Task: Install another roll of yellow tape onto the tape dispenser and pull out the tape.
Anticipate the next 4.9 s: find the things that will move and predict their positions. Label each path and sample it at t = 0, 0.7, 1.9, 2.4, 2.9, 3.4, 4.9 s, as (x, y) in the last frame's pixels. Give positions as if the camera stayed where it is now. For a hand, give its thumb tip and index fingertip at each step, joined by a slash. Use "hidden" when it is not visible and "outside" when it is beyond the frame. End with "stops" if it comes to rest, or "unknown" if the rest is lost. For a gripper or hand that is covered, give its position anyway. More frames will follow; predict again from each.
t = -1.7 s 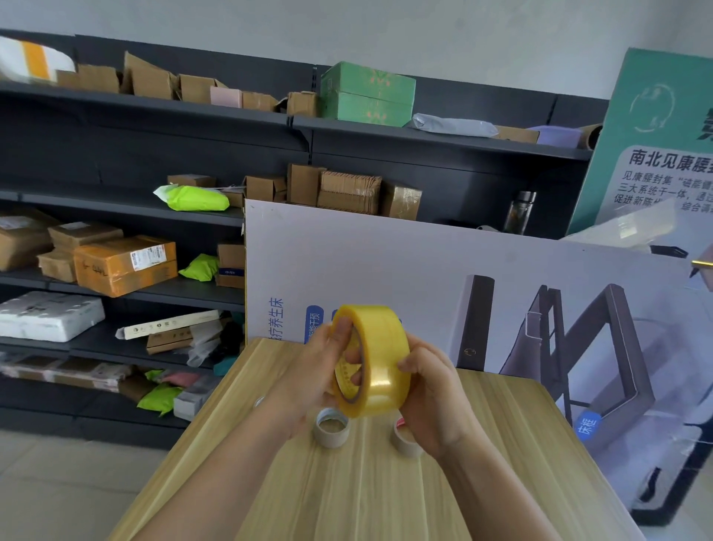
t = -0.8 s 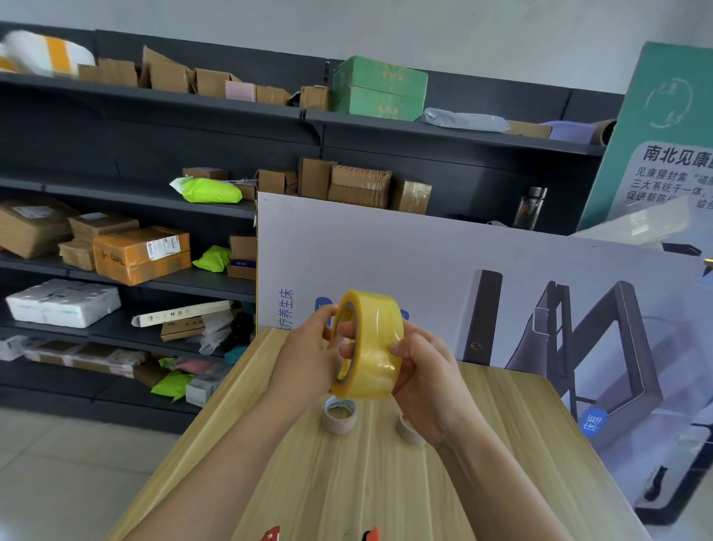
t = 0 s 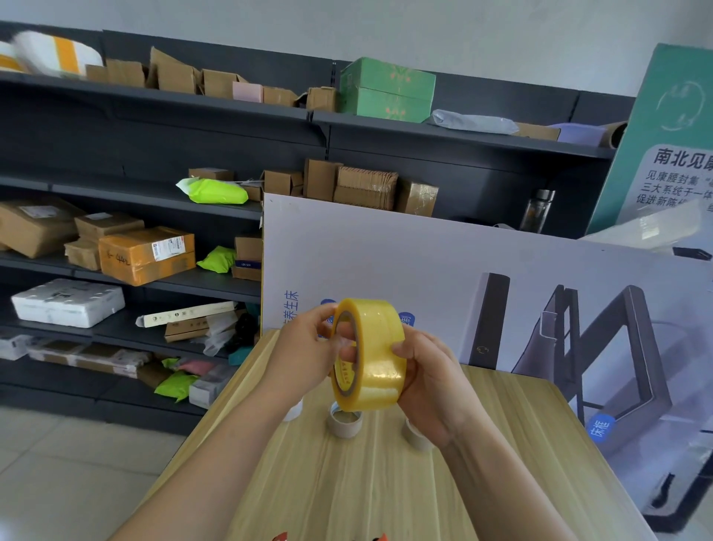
yellow tape roll: (369, 354) (376, 352) (389, 390) (376, 381) (390, 340) (385, 348) (390, 362)
left hand: (346, 340)/(363, 318) (354, 317)/(380, 296) (379, 343)/(390, 342) (383, 340)/(375, 342) (380, 327)/(378, 307) (381, 332)/(383, 300) (389, 351)/(383, 328)
right hand: (387, 351)/(353, 331) (389, 329)/(364, 330) (390, 350)/(380, 357) (392, 342)/(390, 345) (371, 353)/(385, 366) (375, 358)/(378, 364) (379, 366)/(382, 368)

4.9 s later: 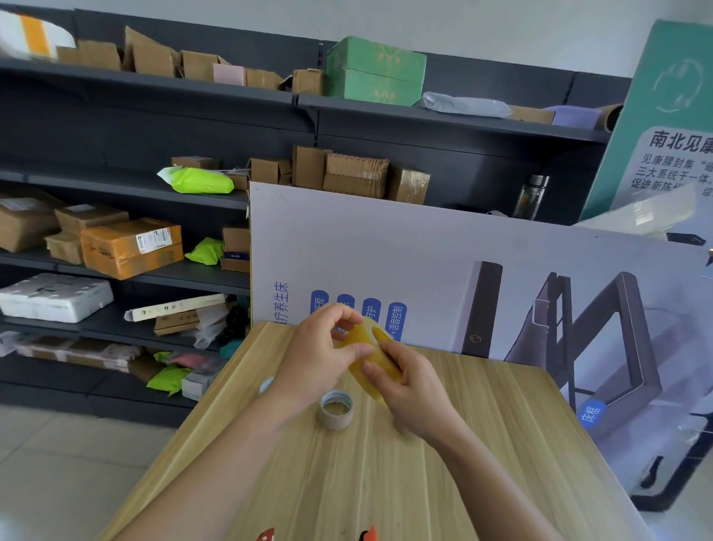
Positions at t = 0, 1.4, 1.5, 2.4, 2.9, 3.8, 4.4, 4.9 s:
yellow tape roll: (373, 357) (400, 441) (402, 457) (358, 470) outside outside outside outside
orange and grey tape dispenser: (369, 534) (369, 534) (369, 534) (369, 534) (369, 534) outside outside (344, 539)
left hand: (373, 345)/(365, 322) (374, 387)/(389, 385) (378, 394)/(388, 399) (323, 442)/(327, 447) (337, 526)/(341, 512) outside outside outside
right hand: (361, 361)/(366, 363) (409, 392)/(400, 396) (404, 401)/(397, 410) (333, 501)/(351, 495) outside outside outside outside

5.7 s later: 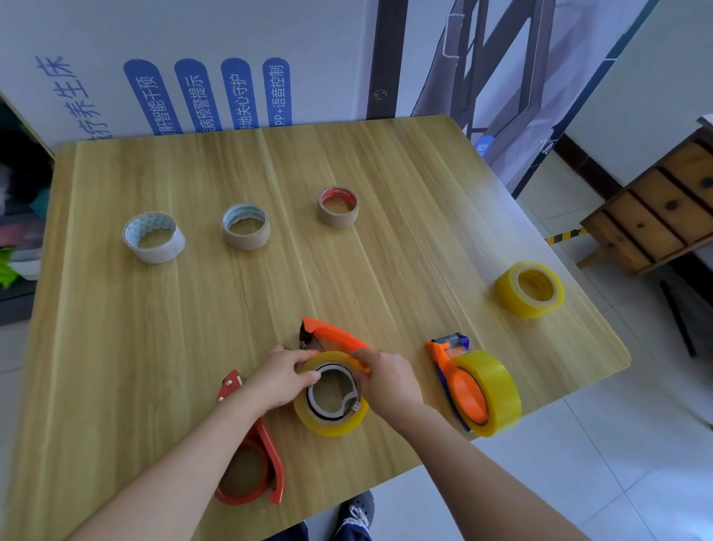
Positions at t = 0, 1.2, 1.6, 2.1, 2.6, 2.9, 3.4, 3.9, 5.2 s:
yellow tape roll: (331, 394) (293, 315) (291, 316) (304, 312) (307, 300) (325, 317) (317, 331) (294, 306) (330, 306)
orange and grey tape dispenser: (332, 363) (246, 312) (141, 322) hidden hidden hidden hidden hidden hidden
left hand: (319, 371)/(319, 349) (251, 259)/(285, 264) (221, 215)/(248, 192) (272, 228)/(265, 200) (259, 172)/(248, 179) (298, 144)/(273, 159) (273, 122)/(251, 145) (163, 67)/(174, 113) (285, 110)/(262, 139)
right hand: (356, 365)/(349, 346) (289, 326)/(282, 308) (289, 294)/(272, 299) (288, 304)/(276, 274) (292, 318)/(283, 272) (269, 296)/(290, 289) (256, 353)/(279, 303) (273, 375)/(282, 302) (296, 252)/(307, 277)

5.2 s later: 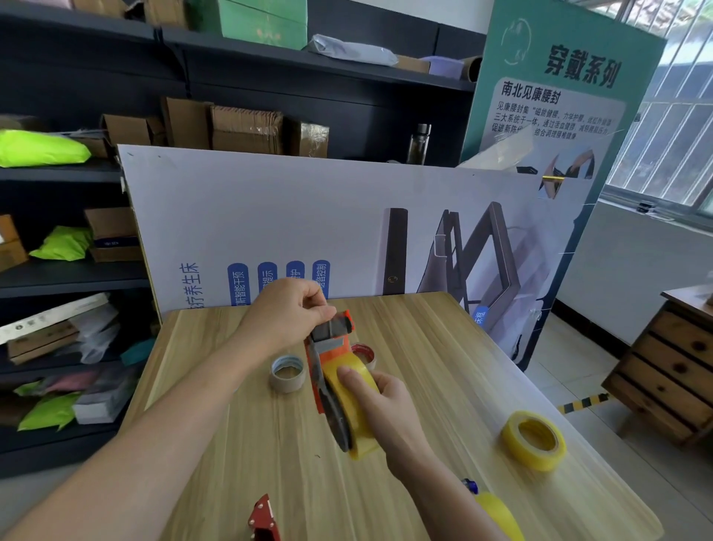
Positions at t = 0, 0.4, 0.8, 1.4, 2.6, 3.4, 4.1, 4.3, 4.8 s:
left hand: (337, 305)/(327, 317) (302, 266)/(295, 273) (305, 247)/(300, 259) (278, 234)/(277, 243) (285, 234)/(282, 247) (284, 224)/(284, 236) (278, 303)/(274, 306) (280, 310)/(276, 310) (304, 355)/(309, 346)
right hand: (337, 369)/(340, 388) (334, 388)/(333, 385) (352, 361)/(350, 387) (351, 358)/(350, 376) (351, 365)/(347, 380) (346, 364)/(342, 378) (349, 368)/(343, 375) (347, 369)/(342, 380) (358, 354)/(348, 369)

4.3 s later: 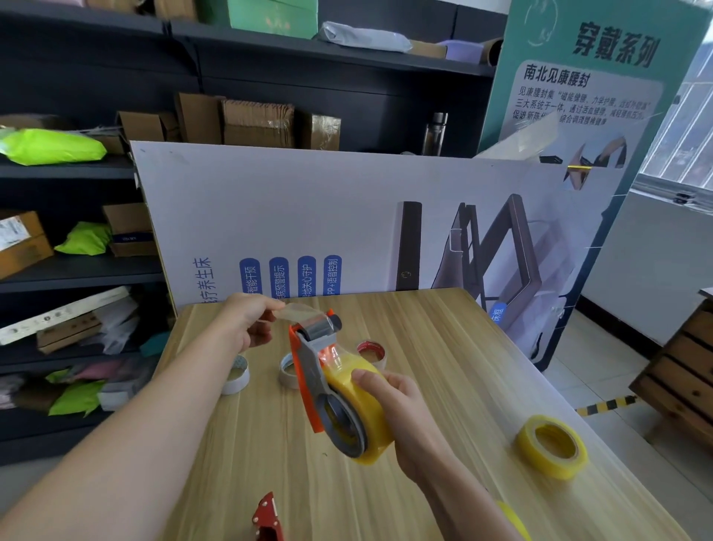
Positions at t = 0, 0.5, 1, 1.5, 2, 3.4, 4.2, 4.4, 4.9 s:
yellow tape roll: (356, 407) (359, 396) (360, 383) (355, 378) (350, 370) (425, 468) outside outside outside
orange and grey tape dispenser: (320, 370) (328, 362) (334, 351) (334, 346) (333, 341) (371, 425) (368, 525) outside outside
left hand: (284, 308)/(280, 308) (308, 355)/(313, 345) (326, 342)/(342, 349) (312, 330)/(334, 333) (289, 332)/(327, 337) (375, 462)/(407, 448) outside outside outside
right hand: (348, 373)/(343, 383) (360, 357)/(350, 372) (366, 339)/(355, 350) (362, 332)/(351, 341) (355, 325)/(343, 333) (439, 419)/(418, 441) (404, 505)/(406, 525) (403, 540)/outside outside

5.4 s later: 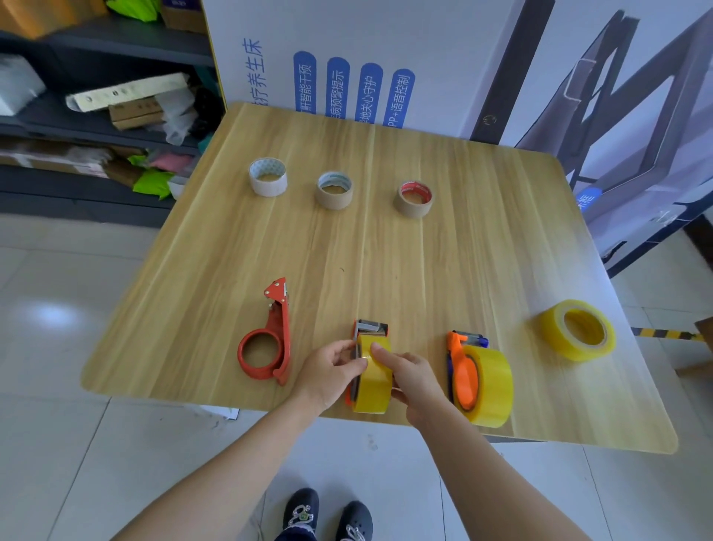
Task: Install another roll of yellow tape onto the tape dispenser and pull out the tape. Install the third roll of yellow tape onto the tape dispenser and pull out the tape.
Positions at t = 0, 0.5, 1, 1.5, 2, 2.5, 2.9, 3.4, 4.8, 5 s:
orange and grey tape dispenser: (358, 357) (358, 341) stops
yellow tape roll: (577, 330) (577, 330) (577, 330) (577, 330) (577, 330) (582, 332) (594, 313) (647, 244) (271, 197) (245, 178)
left hand: (368, 355)/(370, 346) (368, 356)/(363, 349) (404, 312)/(404, 307) (534, 292)/(535, 286) (583, 322)/(577, 317) (565, 317)/(566, 290) (583, 293)/(573, 278) (612, 227)/(614, 226) (246, 144)/(255, 107) (208, 123)/(214, 157)
right hand: (367, 345)/(376, 360) (385, 341)/(397, 345) (462, 335)/(480, 316) (590, 335)/(601, 320) (632, 352)/(641, 343) (594, 335)/(602, 351) (615, 319)/(614, 312) (690, 244)/(664, 241) (266, 160)/(229, 155) (229, 157)/(192, 131)

